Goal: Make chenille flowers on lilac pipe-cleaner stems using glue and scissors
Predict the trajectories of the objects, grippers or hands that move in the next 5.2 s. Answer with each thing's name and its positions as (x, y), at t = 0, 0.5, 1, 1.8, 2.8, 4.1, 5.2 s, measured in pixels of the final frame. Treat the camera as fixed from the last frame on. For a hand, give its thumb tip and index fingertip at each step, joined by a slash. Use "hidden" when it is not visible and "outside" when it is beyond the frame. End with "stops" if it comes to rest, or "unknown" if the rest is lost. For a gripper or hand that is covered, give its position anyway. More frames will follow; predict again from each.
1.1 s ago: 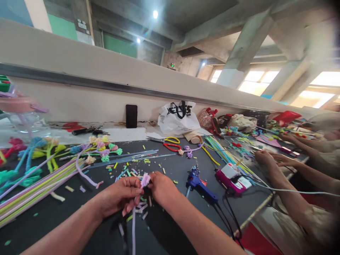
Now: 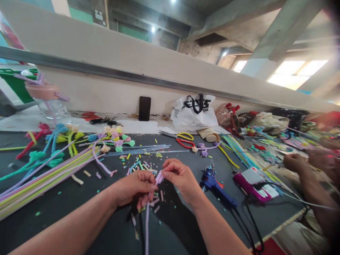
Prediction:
lilac pipe-cleaner flower with long stem: (158, 180) (157, 180) (157, 178) (157, 174) (158, 168) (156, 167) (155, 173)
left hand: (158, 187)/(154, 188) (158, 189)/(155, 189) (156, 186)/(154, 187) (157, 182)/(153, 183) (158, 175)/(160, 179) (158, 171)/(159, 176) (157, 176)/(157, 167)
right hand: (163, 173)/(165, 175) (163, 174)/(161, 176) (162, 177)/(159, 164) (172, 163)/(165, 158) (158, 174)/(155, 184) (165, 164)/(157, 177) (160, 171)/(160, 180)

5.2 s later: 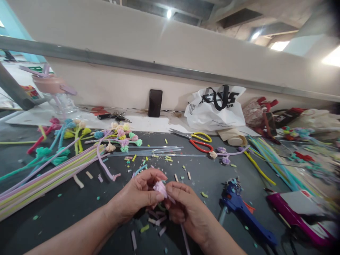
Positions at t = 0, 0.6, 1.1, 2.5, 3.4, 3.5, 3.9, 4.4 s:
lilac pipe-cleaner flower with long stem: (161, 189) (164, 190) (162, 187) (163, 188) (165, 189) (169, 186) (174, 180) (161, 186)
left hand: (164, 196)/(164, 181) (164, 193)/(163, 186) (162, 188)/(160, 183) (165, 190)/(163, 185) (167, 200)/(167, 177) (166, 197)/(166, 175) (168, 192)/(170, 189) (161, 187)/(162, 190)
right hand: (168, 187)/(168, 197) (171, 183)/(169, 193) (165, 187)/(168, 189) (170, 185)/(170, 182) (172, 184)/(171, 188) (179, 179)/(174, 186) (178, 188)/(180, 180) (169, 190)/(170, 182)

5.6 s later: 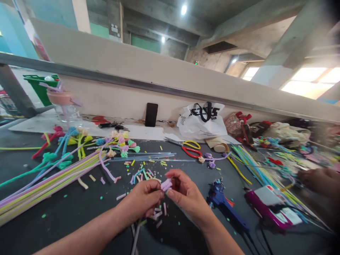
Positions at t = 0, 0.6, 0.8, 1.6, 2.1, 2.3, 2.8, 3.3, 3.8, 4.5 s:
left hand: (166, 193)/(160, 199) (164, 191)/(162, 189) (166, 190)/(162, 188) (165, 191)/(163, 187) (162, 183)/(159, 183) (164, 186)/(161, 185) (164, 185)/(162, 188) (165, 192)/(164, 186) (162, 193)/(166, 194) (162, 193)/(164, 190)
right hand: (168, 192)/(167, 177) (165, 189)/(166, 185) (167, 187)/(167, 184) (167, 187)/(167, 184) (168, 193)/(167, 177) (168, 192)/(168, 179) (167, 189)/(167, 185) (170, 186)/(172, 184) (168, 189)/(170, 187) (167, 189)/(170, 187)

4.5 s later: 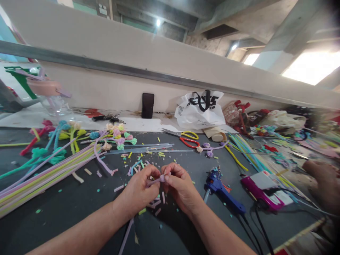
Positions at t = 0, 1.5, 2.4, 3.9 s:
lilac pipe-cleaner flower with long stem: (162, 178) (164, 182) (164, 178) (151, 164)
left hand: (160, 183)/(162, 180) (161, 181)/(160, 189) (159, 182)/(162, 184) (148, 164)/(154, 172)
right hand: (165, 179)/(169, 176) (166, 187)/(162, 183) (164, 182)/(162, 178) (174, 168)/(172, 164)

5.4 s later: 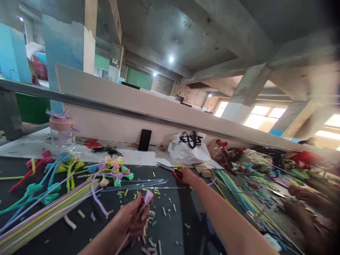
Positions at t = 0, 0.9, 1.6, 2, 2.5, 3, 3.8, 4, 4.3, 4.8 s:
lilac pipe-cleaner flower with long stem: (148, 199) (146, 202) (142, 189) (142, 194) (141, 196) (140, 200) (137, 195) (141, 193) (149, 195) (149, 191)
scissors with red and yellow handles: (174, 171) (176, 199) (162, 208) (160, 211) (159, 212) (156, 213) (159, 213) (165, 206) (171, 205) (166, 206)
left hand: (142, 194)/(151, 203) (144, 202)/(147, 204) (141, 195)/(142, 193) (142, 200)/(141, 196) (140, 200)/(139, 199) (140, 206)/(139, 205) (138, 197)/(139, 200) (140, 191)/(147, 192) (148, 197)/(152, 194) (152, 193)/(148, 191)
right hand: (178, 174)/(178, 171) (168, 199)/(167, 190) (167, 224)/(159, 200) (166, 227)/(159, 203) (166, 225)/(157, 203) (164, 228)/(155, 206) (162, 226)/(156, 208) (169, 222)/(163, 200) (172, 218)/(167, 199) (171, 225)/(164, 202)

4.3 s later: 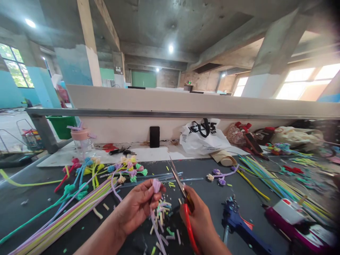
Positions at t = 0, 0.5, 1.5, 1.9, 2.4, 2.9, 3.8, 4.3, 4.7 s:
lilac pipe-cleaner flower with long stem: (156, 186) (155, 182) (157, 186) (154, 186) (155, 186) (156, 191) (156, 197) (160, 187) (166, 190)
scissors with red and yellow handles: (185, 196) (179, 197) (177, 203) (176, 205) (183, 200) (180, 205) (175, 212) (179, 191) (180, 196)
left hand: (155, 188)/(159, 185) (158, 184)/(155, 182) (160, 190)/(156, 190) (160, 190)/(157, 191) (158, 187)/(159, 188) (154, 191)/(157, 188) (155, 194)/(154, 196) (158, 187)/(163, 185) (169, 195)/(166, 189)
right hand: (187, 208)/(180, 190) (185, 215)/(176, 193) (184, 218)/(174, 197) (182, 219)/(175, 202) (186, 214)/(177, 194) (185, 221)/(174, 198) (179, 227)/(172, 218) (181, 205)/(182, 186) (185, 199)/(182, 200)

